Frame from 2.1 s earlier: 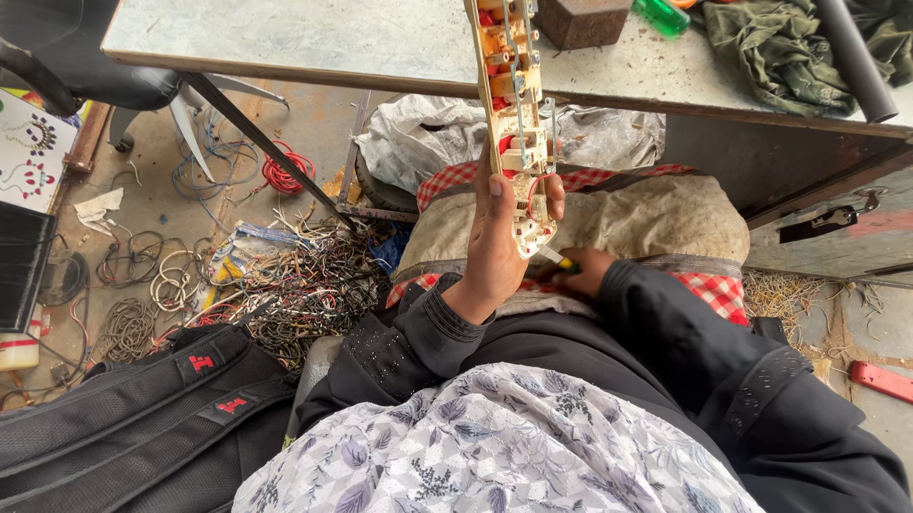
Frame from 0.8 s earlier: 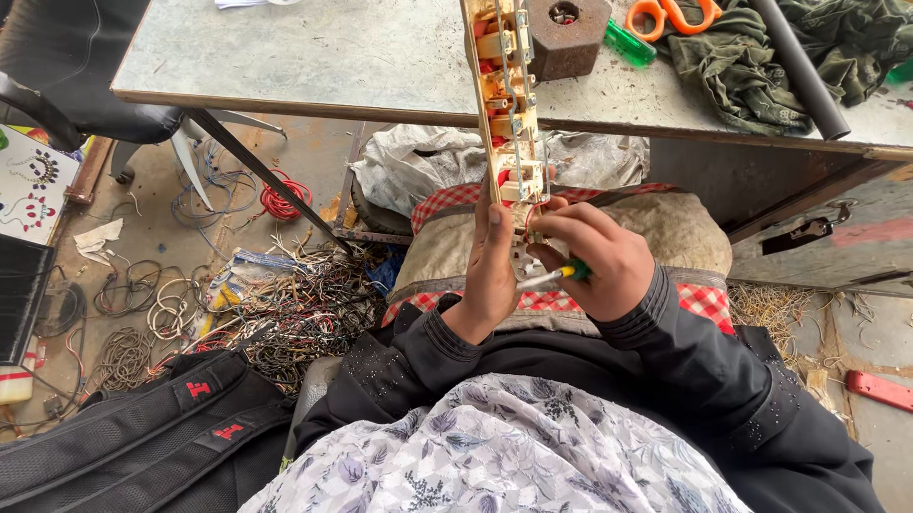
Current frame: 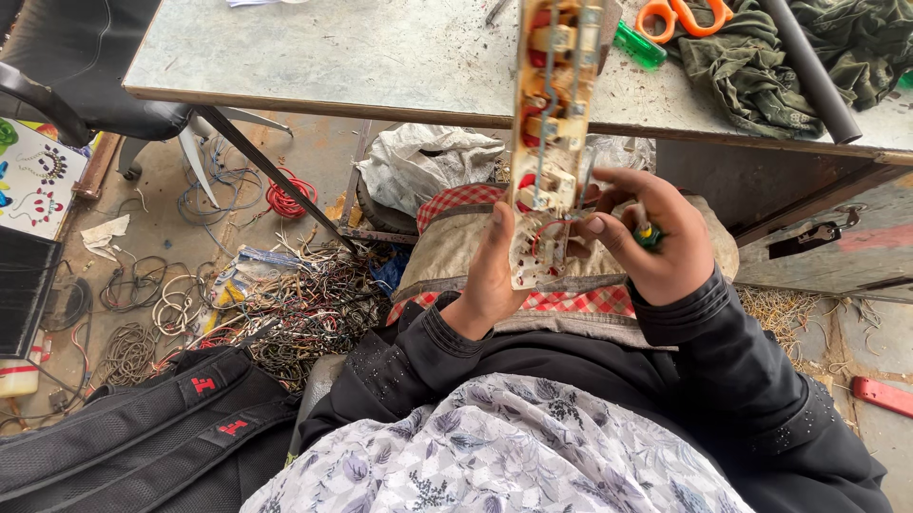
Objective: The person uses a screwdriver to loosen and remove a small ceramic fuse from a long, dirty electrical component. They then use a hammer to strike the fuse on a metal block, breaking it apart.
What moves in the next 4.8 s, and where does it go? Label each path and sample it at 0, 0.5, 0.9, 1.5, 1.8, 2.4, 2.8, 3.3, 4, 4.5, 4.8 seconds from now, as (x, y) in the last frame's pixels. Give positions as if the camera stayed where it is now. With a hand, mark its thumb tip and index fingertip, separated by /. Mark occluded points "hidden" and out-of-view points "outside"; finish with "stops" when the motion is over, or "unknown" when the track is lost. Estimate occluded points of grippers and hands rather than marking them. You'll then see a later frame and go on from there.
long cream power strip panel with sockets: (553, 121) (586, 113) (523, 106) (546, 98) (548, 92) (503, 105) (504, 104) (464, 108) (533, 117) (560, 117) (556, 115)
green and yellow screwdriver: (643, 231) (651, 225) (689, 208) (694, 213) (685, 226) (588, 239) (615, 251) (603, 278) (575, 289) stops
left hand: (496, 201)/(563, 174) (532, 221)/(554, 172) (497, 195)/(528, 150) (563, 235)/(542, 160) (551, 227)/(536, 154) (474, 203)/(519, 153) (475, 196)/(514, 142) (438, 183)/(513, 160) (489, 203)/(541, 164) (508, 209)/(538, 157) (504, 208)/(535, 159)
right hand: (592, 221)/(600, 174) (594, 216)/(604, 206) (629, 206)/(632, 199) (623, 206)/(636, 191) (623, 207)/(650, 184) (569, 268)/(562, 252) (592, 259)/(580, 237) (585, 293)/(581, 253) (598, 306)/(566, 283) (599, 309)/(574, 274) (599, 303)/(570, 274)

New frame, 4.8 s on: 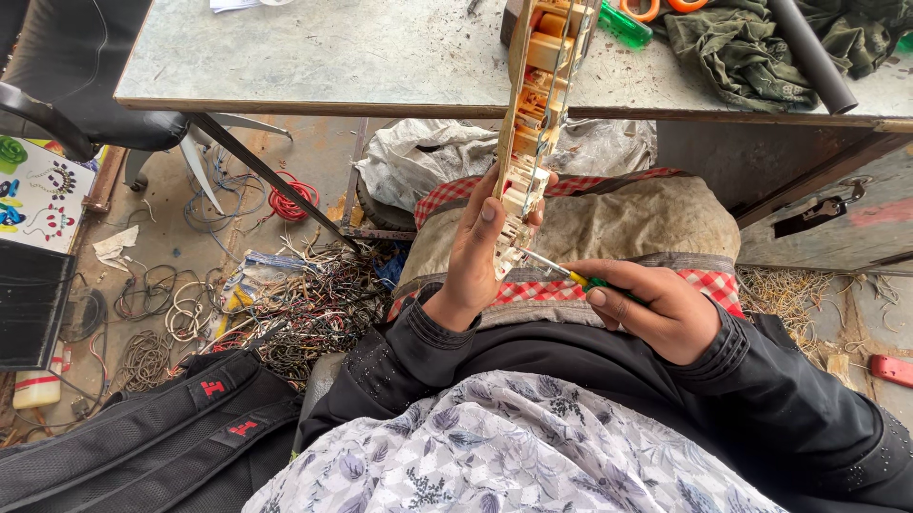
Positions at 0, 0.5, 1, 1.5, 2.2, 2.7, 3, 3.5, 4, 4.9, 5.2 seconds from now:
long cream power strip panel with sockets: (536, 107) (530, 108) (525, 108) (534, 105) (553, 108) (508, 105) (515, 108) (530, 110) (536, 110) (550, 109) (537, 108)
green and yellow screwdriver: (576, 278) (575, 278) (577, 276) (582, 280) (584, 270) (578, 260) (580, 267) (579, 267) (588, 265) stops
left hand: (489, 204)/(520, 152) (487, 202)/(521, 153) (484, 201)/(528, 162) (502, 208)/(531, 163) (512, 208)/(521, 155) (477, 192)/(512, 152) (484, 196)/(515, 152) (495, 203)/(517, 151) (502, 202)/(519, 152) (512, 206)/(531, 155) (501, 201)/(517, 149)
right hand: (595, 295)/(565, 266) (590, 301)/(565, 269) (592, 299)/(568, 265) (594, 299)/(567, 259) (597, 293)/(580, 261) (596, 283)/(572, 238) (604, 288)/(573, 248) (598, 287)/(575, 253) (599, 285)/(586, 239) (602, 289)/(573, 250) (607, 288)/(599, 251)

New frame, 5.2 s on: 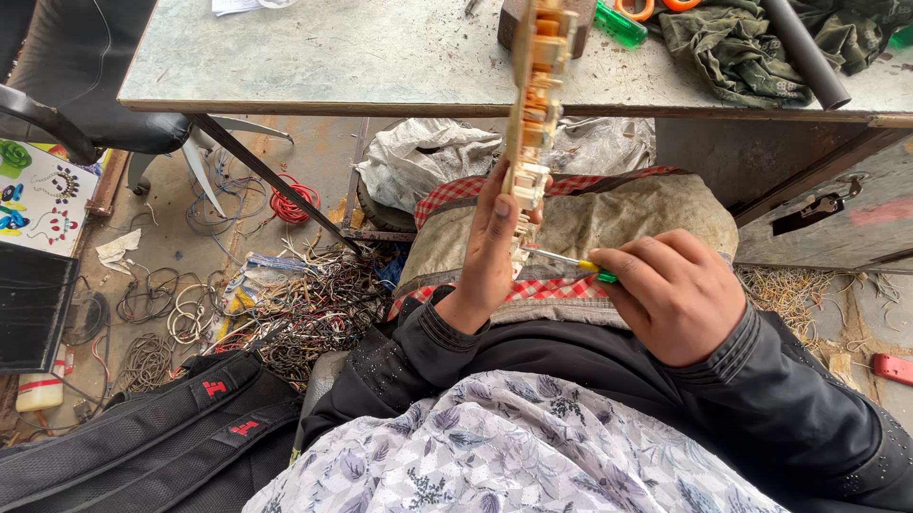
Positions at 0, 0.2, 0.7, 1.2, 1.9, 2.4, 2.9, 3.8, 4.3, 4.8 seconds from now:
long cream power strip panel with sockets: (536, 108) (521, 108) (568, 125) (604, 123) (620, 124) (584, 122) (495, 110) (535, 111) (552, 107) (547, 107)
green and yellow screwdriver: (588, 265) (599, 263) (606, 309) (583, 316) (586, 310) (610, 284) (579, 271) (588, 261) (595, 263) (597, 263)
left hand: (501, 202)/(518, 150) (491, 197)/(518, 153) (528, 210)/(574, 192) (549, 216)/(597, 212) (561, 222)/(593, 196) (536, 207)/(575, 181) (464, 188)/(525, 169) (508, 206)/(513, 149) (516, 216)/(517, 151) (516, 212)/(519, 148)
right hand: (607, 288)/(599, 251) (614, 287)/(607, 252) (585, 295)/(587, 271) (591, 310)/(571, 276) (582, 306)/(578, 272) (597, 289)/(601, 253) (602, 300)/(584, 262) (610, 286)/(595, 241) (604, 286)/(600, 242) (598, 286)/(604, 243)

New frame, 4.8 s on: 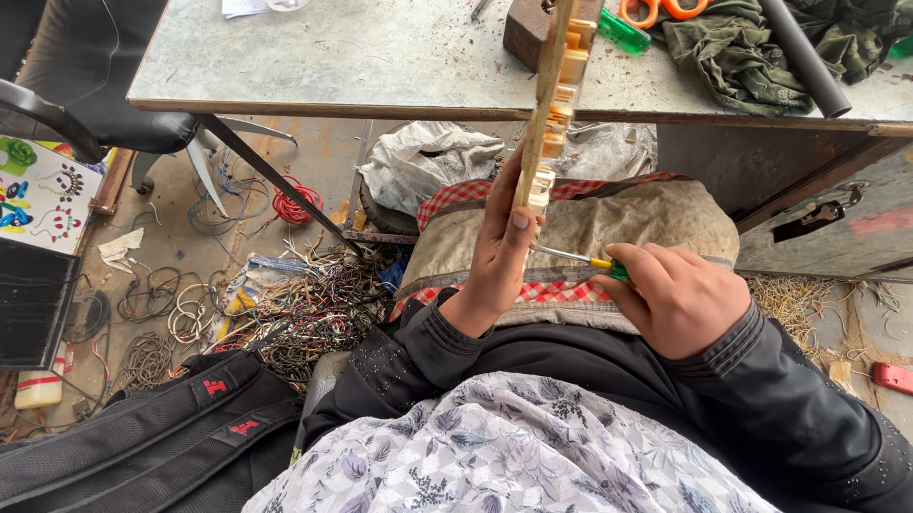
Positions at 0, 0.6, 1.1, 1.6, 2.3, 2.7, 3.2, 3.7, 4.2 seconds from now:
long cream power strip panel with sockets: (552, 108) (566, 111) (552, 106) (598, 126) (638, 127) (632, 128) (650, 126) (633, 124) (631, 124)
green and yellow screwdriver: (601, 264) (601, 259) (601, 258) (606, 322) (581, 329) (604, 316) (583, 329) (582, 319) (586, 322)
left hand: (520, 213)/(524, 149) (526, 211)/(531, 150) (518, 203)/(523, 151) (547, 219)/(581, 181) (571, 231)/(596, 194) (568, 227)/(595, 194) (579, 234)/(600, 194) (573, 227)/(593, 190) (572, 226)/(594, 189)
right hand: (602, 287)/(608, 244) (616, 280)/(617, 239) (614, 282)/(611, 242) (589, 301)/(593, 270) (593, 306)/(582, 277) (612, 305)/(594, 267) (602, 314)/(586, 280) stops

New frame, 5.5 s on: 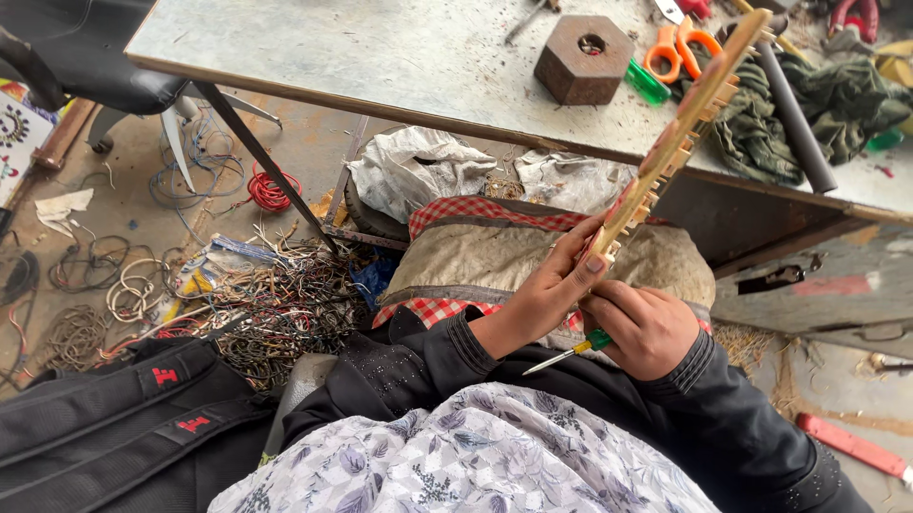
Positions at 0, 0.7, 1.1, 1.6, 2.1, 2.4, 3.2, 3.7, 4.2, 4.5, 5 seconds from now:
long cream power strip panel with sockets: (679, 143) (539, 118) (535, 131) (546, 129) (658, 121) (639, 127) (613, 124) (641, 134) (628, 129) (603, 128) (625, 129)
green and yellow screwdriver: (582, 346) (638, 208) (596, 292) (599, 283) (597, 289) (589, 279) (599, 276) (600, 284) (600, 278) (600, 276) (608, 277)
left hand: (595, 265)/(603, 215) (502, 200)/(538, 165) (488, 187)/(559, 182) (499, 192)/(559, 183) (564, 235)/(578, 184) (567, 230)/(581, 172) (561, 214)/(567, 158) (568, 235)/(576, 178) (562, 231)/(571, 175) (551, 218)/(559, 166) (563, 227)/(572, 178)
right hand: (592, 328)/(584, 300) (638, 238)/(643, 199) (619, 312)/(592, 277) (614, 311)/(600, 265) (609, 299)/(581, 276) (595, 306)/(584, 265) (613, 302)/(588, 268) (605, 300)/(605, 274) (610, 300)/(617, 275) (612, 304)/(619, 274) (625, 298)/(622, 265)

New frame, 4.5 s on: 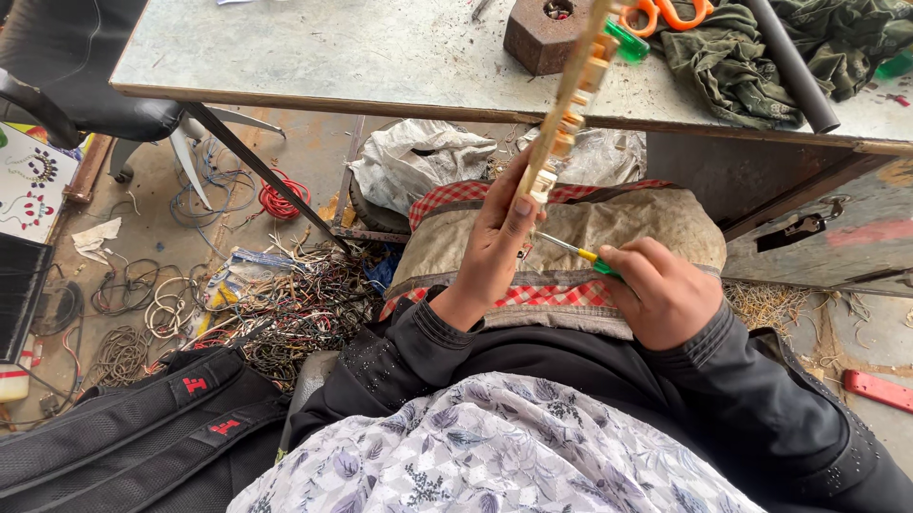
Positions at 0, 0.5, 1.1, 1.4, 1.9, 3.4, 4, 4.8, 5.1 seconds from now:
long cream power strip panel with sockets: (571, 103) (596, 102) (551, 109) (532, 115) (545, 113) (588, 99) (566, 105) (595, 132) (600, 135)
green and yellow screwdriver: (588, 255) (593, 255) (598, 250) (606, 258) (599, 264) (598, 261) (598, 260) (609, 293) (608, 297)
left hand: (526, 200)/(534, 147) (541, 208)/(551, 158) (509, 189)/(545, 167) (484, 176)/(555, 182) (498, 183)/(556, 184) (527, 204)/(544, 164) (516, 196)/(541, 158) (534, 203)/(598, 219) (542, 205)/(604, 228)
right hand: (602, 282)/(606, 251) (613, 275)/(605, 242) (622, 275)/(613, 242) (620, 282)/(614, 254) (618, 294)/(606, 259) (612, 285)/(604, 242) (615, 286)/(603, 248) (590, 289)/(589, 268) (587, 290)/(588, 270)

